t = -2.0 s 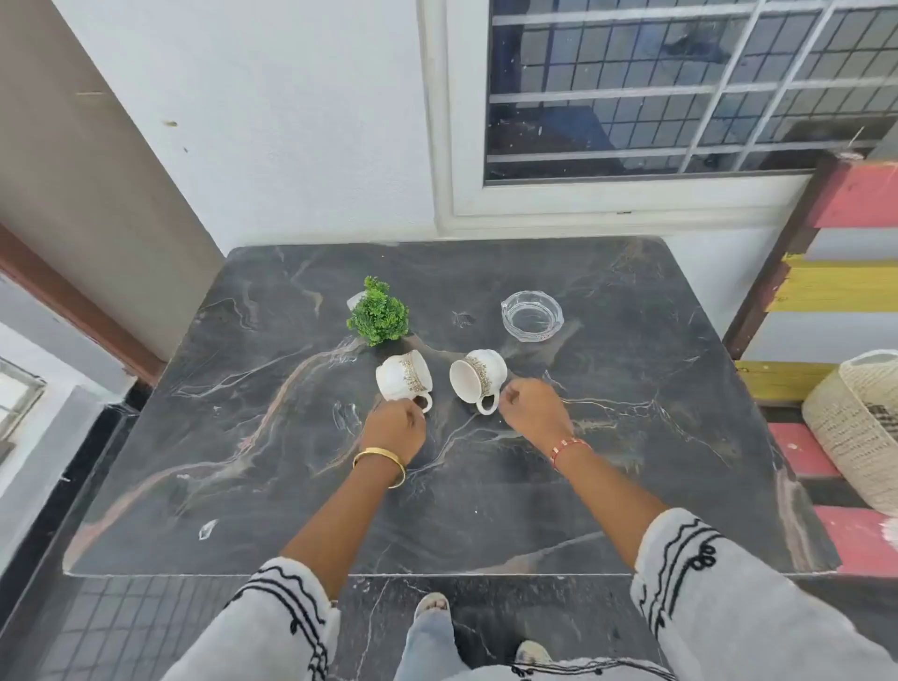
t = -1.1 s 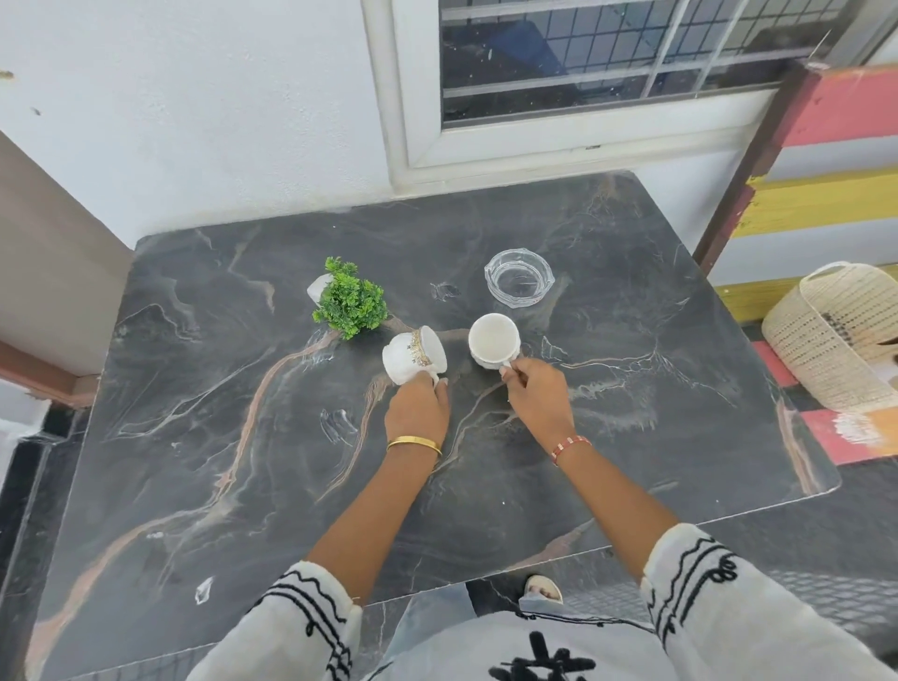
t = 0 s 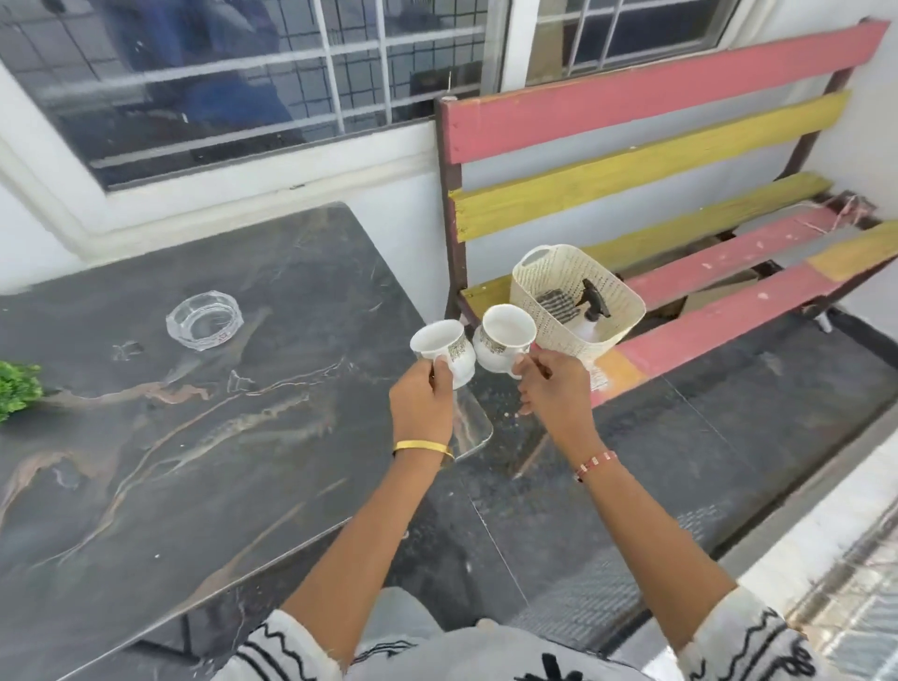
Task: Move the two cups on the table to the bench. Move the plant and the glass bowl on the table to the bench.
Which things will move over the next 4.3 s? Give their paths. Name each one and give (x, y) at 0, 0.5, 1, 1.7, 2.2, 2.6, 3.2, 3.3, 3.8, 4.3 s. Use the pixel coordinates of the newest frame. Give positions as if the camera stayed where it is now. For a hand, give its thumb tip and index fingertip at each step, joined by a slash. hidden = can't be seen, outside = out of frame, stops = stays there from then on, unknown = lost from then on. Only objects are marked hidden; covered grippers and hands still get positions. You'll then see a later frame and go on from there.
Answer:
white cup with gold pattern: (443, 350) (576, 277) (628, 223) (641, 255) (626, 283) (631, 285) (631, 285) (631, 285) (631, 285) hidden
white cup with gold pattern: (505, 336) (621, 271) (654, 229) (659, 251) (643, 277) (647, 279) (647, 279) (647, 279) (647, 279) hidden
left hand: (436, 358)/(441, 393) (571, 279)/(570, 301) (619, 233)/(629, 244) (640, 269)/(649, 275) (630, 301)/(638, 302) (638, 302)/(631, 304) (635, 240)/(635, 243) (619, 239)/(618, 244) (485, 270)/(478, 275) (285, 333)/(285, 343)
right hand: (520, 357)/(518, 374) (635, 288)/(632, 307) (672, 242)/(666, 255) (670, 264)/(676, 266) (657, 286)/(660, 296) (662, 287)/(657, 287) (657, 240)/(648, 244) (641, 232)/(630, 232) (508, 237)/(492, 232) (322, 292)/(310, 287)

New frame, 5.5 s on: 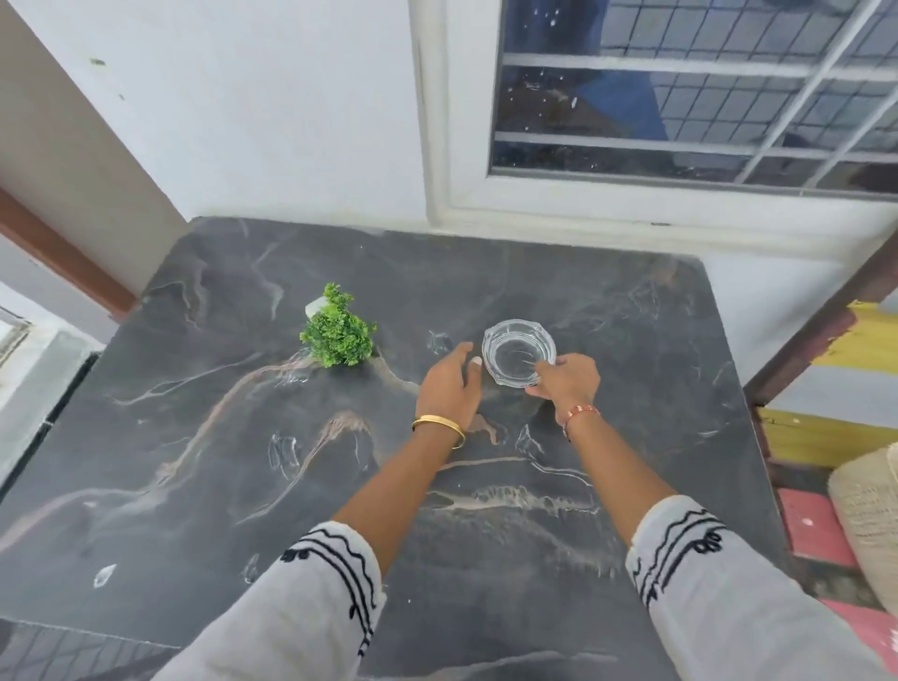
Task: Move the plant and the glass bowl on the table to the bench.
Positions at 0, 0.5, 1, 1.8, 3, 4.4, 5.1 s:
small green plant in white pot: (335, 330) (347, 324) (354, 320) (373, 348) (456, 381) outside outside
clear glass bowl: (518, 352) (445, 335) (439, 344) (449, 346) (549, 413) outside outside
left hand: (473, 361)/(468, 345) (349, 361)/(343, 308) (355, 320)/(364, 306) (351, 339)/(321, 324) (472, 428)/(432, 375) outside outside
right hand: (541, 372)/(550, 375) (464, 351)/(464, 354) (461, 356)/(457, 356) (468, 362)/(468, 363) (578, 442)/(580, 434) outside outside

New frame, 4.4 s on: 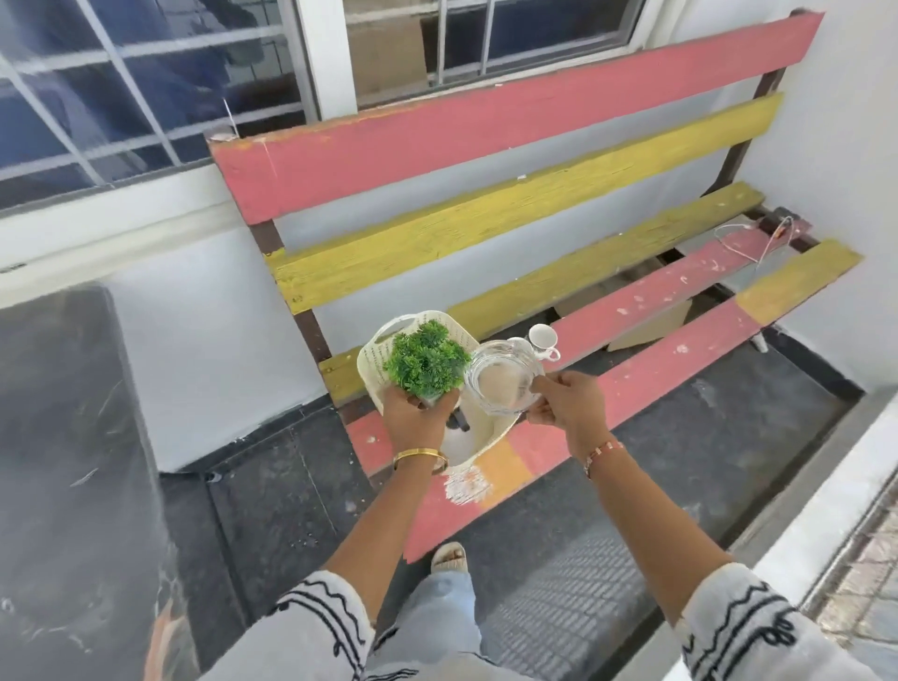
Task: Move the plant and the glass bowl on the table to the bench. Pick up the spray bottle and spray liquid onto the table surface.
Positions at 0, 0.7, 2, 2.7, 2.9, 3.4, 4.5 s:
small green plant in white pot: (427, 362) (539, 318) (563, 422) (573, 421) stops
clear glass bowl: (504, 376) (578, 319) (584, 409) (590, 392) stops
white spray bottle with black nozzle: (462, 428) (462, 428) (462, 428) (462, 428) (462, 428) (462, 428) (444, 416)
left hand: (456, 392)/(435, 384) (568, 330)/(538, 326) (582, 432)/(547, 427) (583, 439)/(553, 428) (580, 439)/(563, 430) (505, 450)/(487, 440) (412, 416)/(409, 419)
right hand: (535, 392)/(541, 389) (603, 325)/(607, 322) (606, 412)/(603, 406) (601, 388)/(595, 391) (587, 382)/(581, 388) (526, 400)/(512, 380) (437, 417)/(425, 392)

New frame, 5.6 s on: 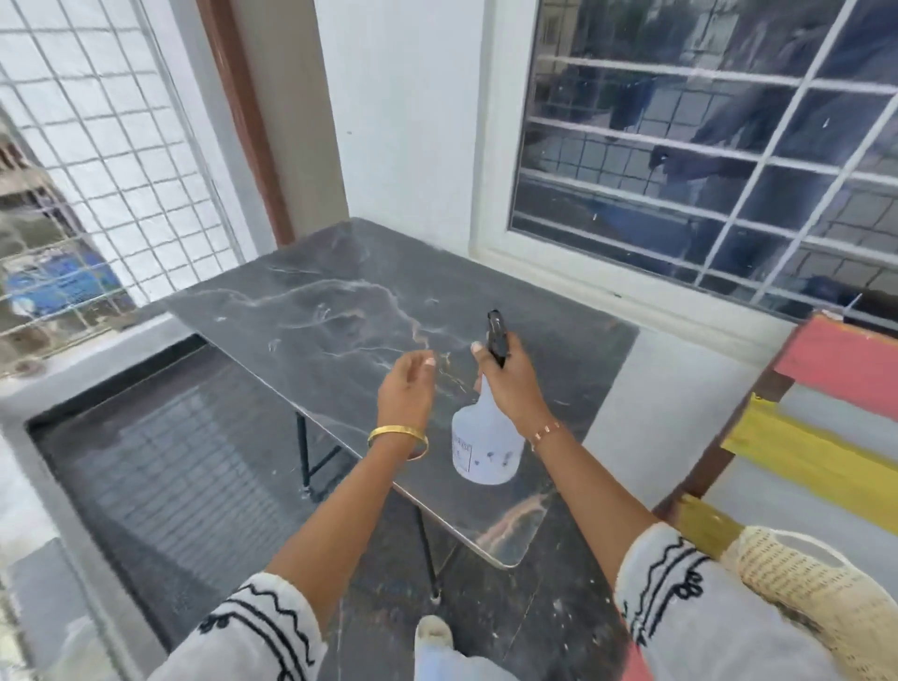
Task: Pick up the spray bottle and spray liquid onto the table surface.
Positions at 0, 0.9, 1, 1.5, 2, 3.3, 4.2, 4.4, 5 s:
white spray bottle with black nozzle: (488, 418) (386, 339) (380, 335) (325, 297) (330, 293) (375, 316) (424, 346) (429, 351) (467, 387)
left hand: (429, 358)/(431, 355) (347, 273)/(352, 276) (344, 268)/(348, 271) (312, 239)/(317, 240) (316, 249)/(322, 239) (369, 263)/(381, 252) (416, 286)/(433, 276) (422, 291)/(439, 281) (464, 320)/(483, 311)
right hand: (473, 345)/(484, 353) (372, 298)/(371, 292) (365, 293)/(366, 290) (327, 261)/(327, 256) (332, 254)/(333, 254) (386, 266)/(395, 277) (439, 300)/(439, 306) (450, 305)/(454, 313) (493, 326)/(494, 345)

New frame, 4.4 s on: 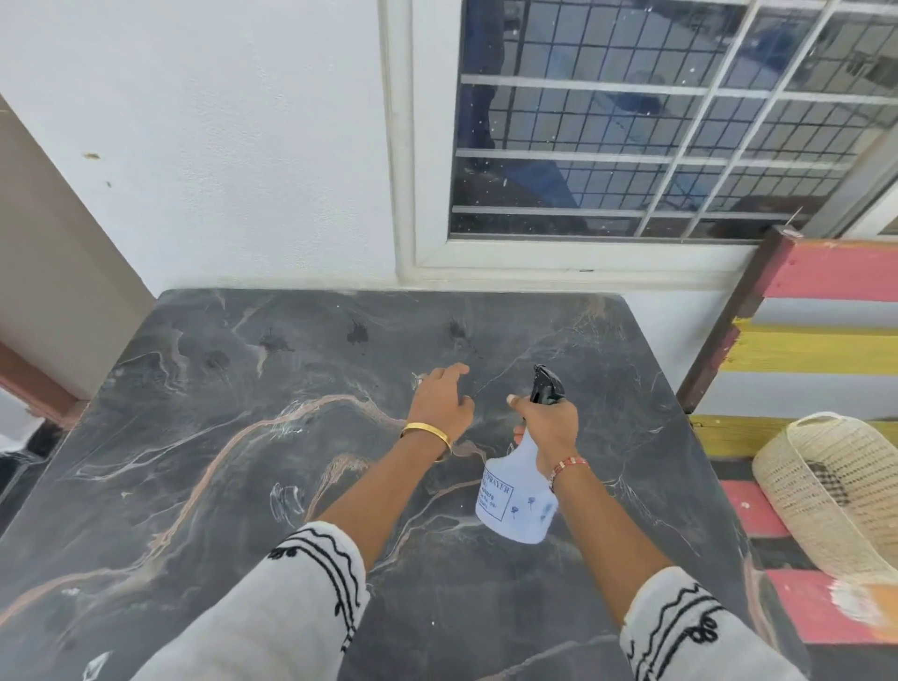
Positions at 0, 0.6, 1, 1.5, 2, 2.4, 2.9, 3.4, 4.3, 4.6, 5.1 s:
white spray bottle with black nozzle: (521, 473) (612, 495) (634, 506) (534, 520) (393, 562) (325, 573) (319, 565) (450, 549) (556, 554) (652, 571) (695, 578)
left hand: (464, 399)/(466, 368) (553, 413)/(556, 384) (580, 420)/(581, 389) (437, 448)/(432, 409) (236, 525)/(222, 489) (179, 557)/(159, 525) (202, 540)/(180, 510) (340, 481)/(325, 448) (491, 468)/(481, 438) (568, 450)/(546, 432) (638, 454)/(599, 435)
right hand: (509, 398)/(519, 405) (590, 401)/(604, 424) (616, 413)/(630, 433) (493, 454)/(504, 457) (309, 491)/(343, 500) (213, 530)/(265, 520) (252, 550)/(256, 527) (414, 506)/(414, 498) (554, 453)/(555, 476) (618, 472)/(634, 494) (666, 492)/(685, 503)

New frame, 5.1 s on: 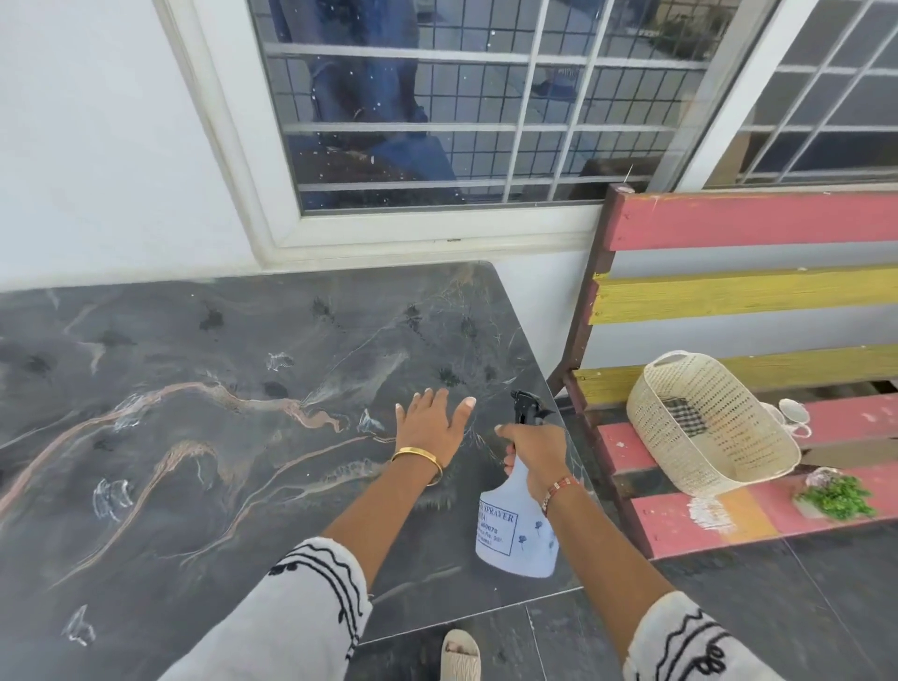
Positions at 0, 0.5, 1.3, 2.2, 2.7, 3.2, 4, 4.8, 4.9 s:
white spray bottle with black nozzle: (518, 504) (436, 540) outside outside outside outside (720, 635) (785, 423) (790, 415)
left hand: (466, 399)/(443, 388) (345, 442)/(330, 430) outside (131, 609)/(146, 592) (328, 556)/(322, 543) (484, 541)/(463, 527) (650, 505)/(619, 493) (732, 397)/(703, 408) (731, 395)/(701, 405)
right hand: (496, 431)/(508, 438) (392, 471)/(401, 467) (59, 676)/(108, 662) (213, 622)/(219, 648) (405, 586)/(420, 621) (553, 575)/(566, 605) (687, 511)/(692, 531) (781, 381)/(808, 391) (787, 370)/(809, 384)

